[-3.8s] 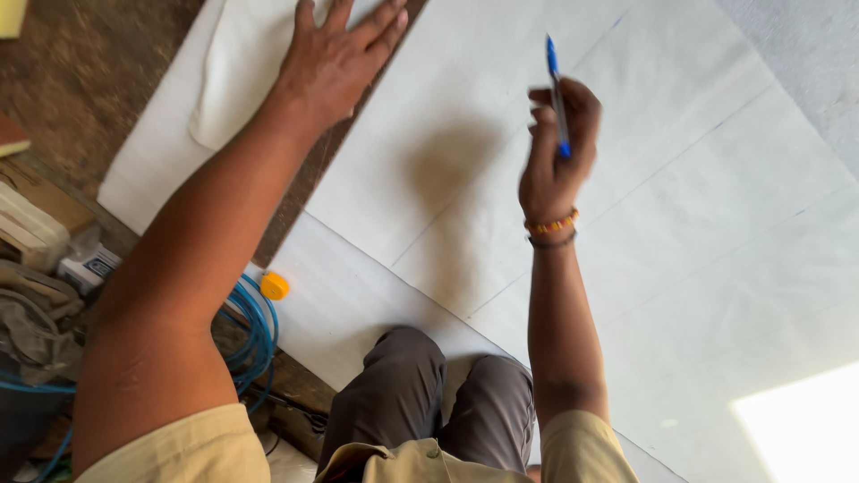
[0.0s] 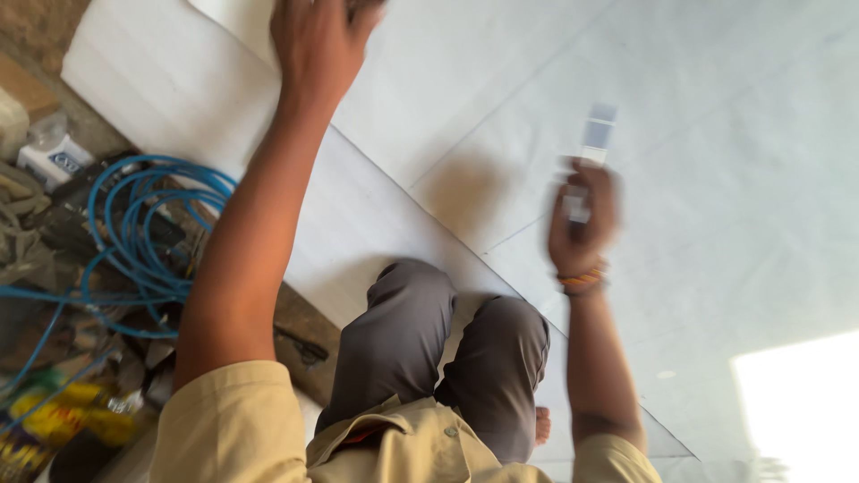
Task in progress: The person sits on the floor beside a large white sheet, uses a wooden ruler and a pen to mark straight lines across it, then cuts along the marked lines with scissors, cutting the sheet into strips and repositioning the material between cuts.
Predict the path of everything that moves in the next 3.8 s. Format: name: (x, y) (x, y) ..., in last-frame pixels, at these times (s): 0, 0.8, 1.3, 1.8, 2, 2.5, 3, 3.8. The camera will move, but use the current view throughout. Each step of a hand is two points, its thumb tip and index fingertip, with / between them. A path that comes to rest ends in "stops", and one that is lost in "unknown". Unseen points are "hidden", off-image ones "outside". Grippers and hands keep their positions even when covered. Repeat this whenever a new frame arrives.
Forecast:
long wooden ruler: hidden (165, 371) (154, 372) (177, 367) (177, 359) (195, 326) (266, 313) (270, 318)
blue ballpoint pen: (592, 154) (640, 413) (641, 427) (594, 442) (581, 426) (549, 437) (511, 449) (427, 431)
left hand: (370, 18)/outside (302, 271)/(274, 261) (322, 293)/(302, 286) (335, 297)/(319, 288) (338, 292)/(323, 285) (347, 272)/(312, 262) (334, 264)/(297, 257) (344, 269)/(314, 272)
right hand: (571, 187)/(576, 166) (617, 415)/(634, 410) (624, 428)/(640, 426) (586, 431)/(594, 437) (575, 414)/(582, 414) (560, 433)/(561, 424) (503, 455)/(498, 448) (435, 421)/(431, 429)

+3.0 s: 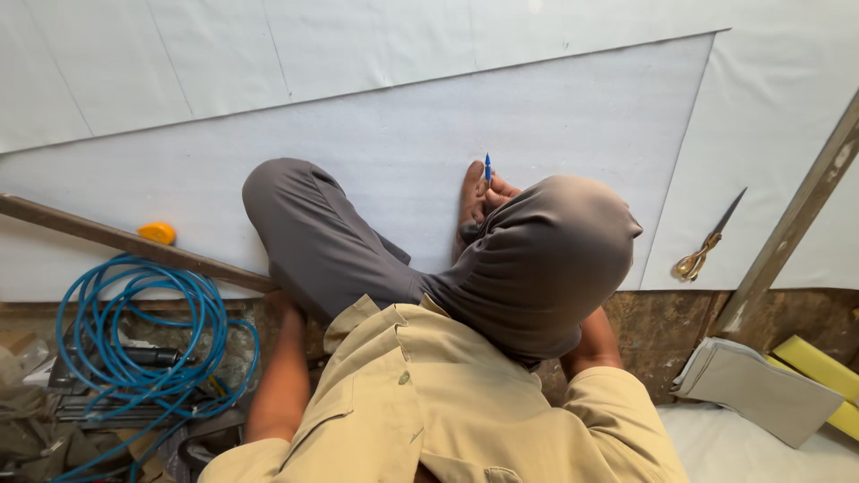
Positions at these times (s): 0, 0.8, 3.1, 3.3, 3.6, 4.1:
long wooden ruler: (134, 244) (1, 144) stops
blue ballpoint pen: (487, 177) (571, 337) hidden hidden hidden hidden
large white sheet with marked lines: (362, 40) (362, 40) hidden outside outside outside
left hand: (298, 271)/(276, 298) (291, 255)/(273, 278) unknown
right hand: (491, 190)/(481, 193) (554, 326)/(561, 336) (473, 128)/(478, 109) (476, 132)/(481, 114) (474, 135)/(480, 115) (445, 140)/(447, 125)

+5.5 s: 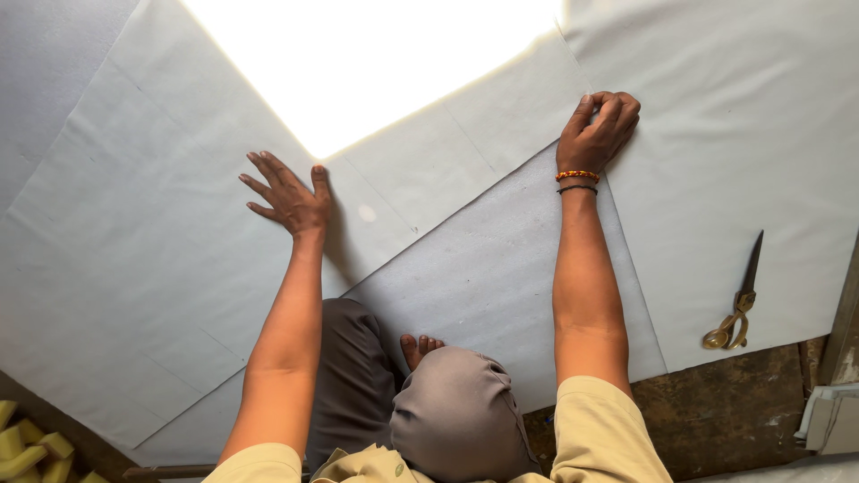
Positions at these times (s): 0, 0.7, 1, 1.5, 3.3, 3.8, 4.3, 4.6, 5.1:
brass-handled scissors: (744, 298) (744, 298) (744, 298) (744, 298) (744, 298) (747, 291) (730, 275) (561, 232) (460, 307)
left hand: (322, 164)/(261, 155) (347, 149)/(285, 126) (426, 183)/(388, 138) (416, 263)/(394, 219) (420, 225)/(386, 177) (411, 222)/(385, 171) (305, 346)/(267, 351) (340, 356)/(302, 391) (349, 350)/(309, 392)
right hand: (590, 94)/(592, 106) (598, 91)/(596, 104) (598, 84)/(600, 91) (723, 268)/(733, 263) (580, 165)/(608, 146) (717, 309)/(741, 314) (703, 283)/(690, 290) (551, 248)/(543, 252) (472, 327)/(468, 330)

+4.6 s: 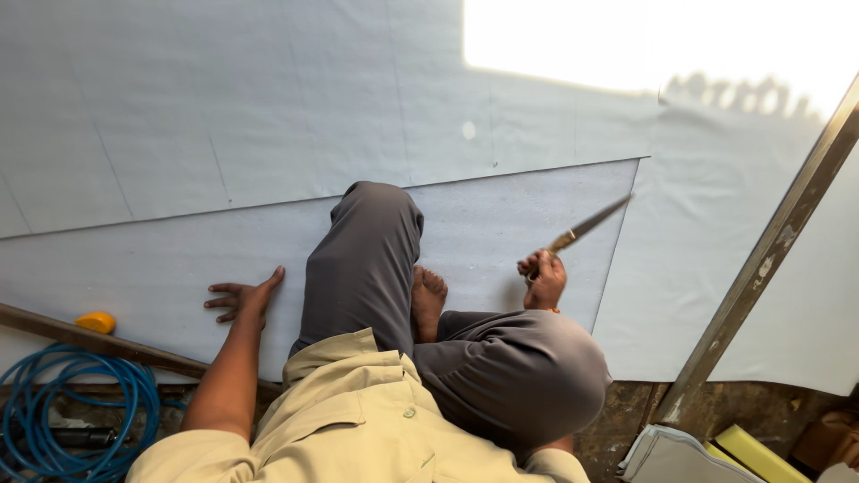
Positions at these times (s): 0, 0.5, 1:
brass-handled scissors: (568, 237) (493, 245) (596, 229)
left hand: (283, 269)/(206, 289) (295, 268)/(215, 294) (269, 273)/(185, 300)
right hand: (548, 250)/(539, 251) (492, 270)/(484, 273) (579, 256)/(563, 254)

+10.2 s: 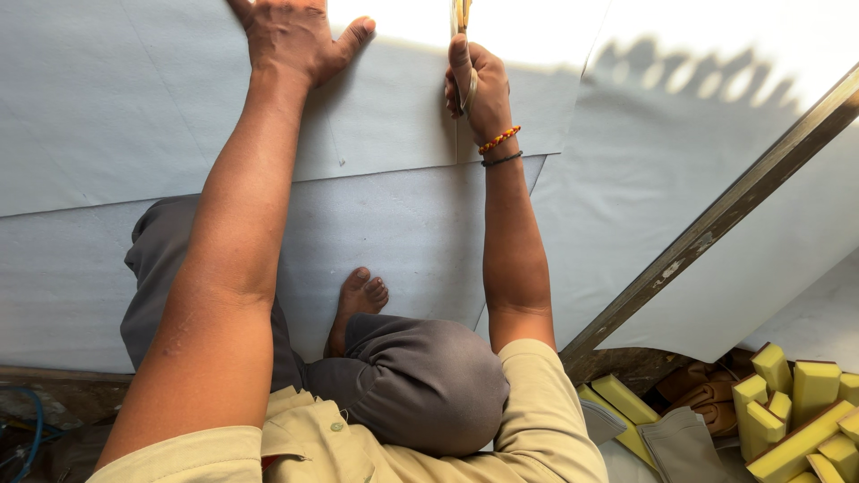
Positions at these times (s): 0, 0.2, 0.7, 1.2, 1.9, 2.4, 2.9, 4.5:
brass-handled scissors: (462, 16) (462, 4) outside outside outside outside outside outside
right hand: (460, 44)/(454, 80) (462, 20)/(455, 58) (453, 0)/(459, 47) outside/(456, 9) outside/(460, 19) outside/(464, 12) outside/(476, 35) outside

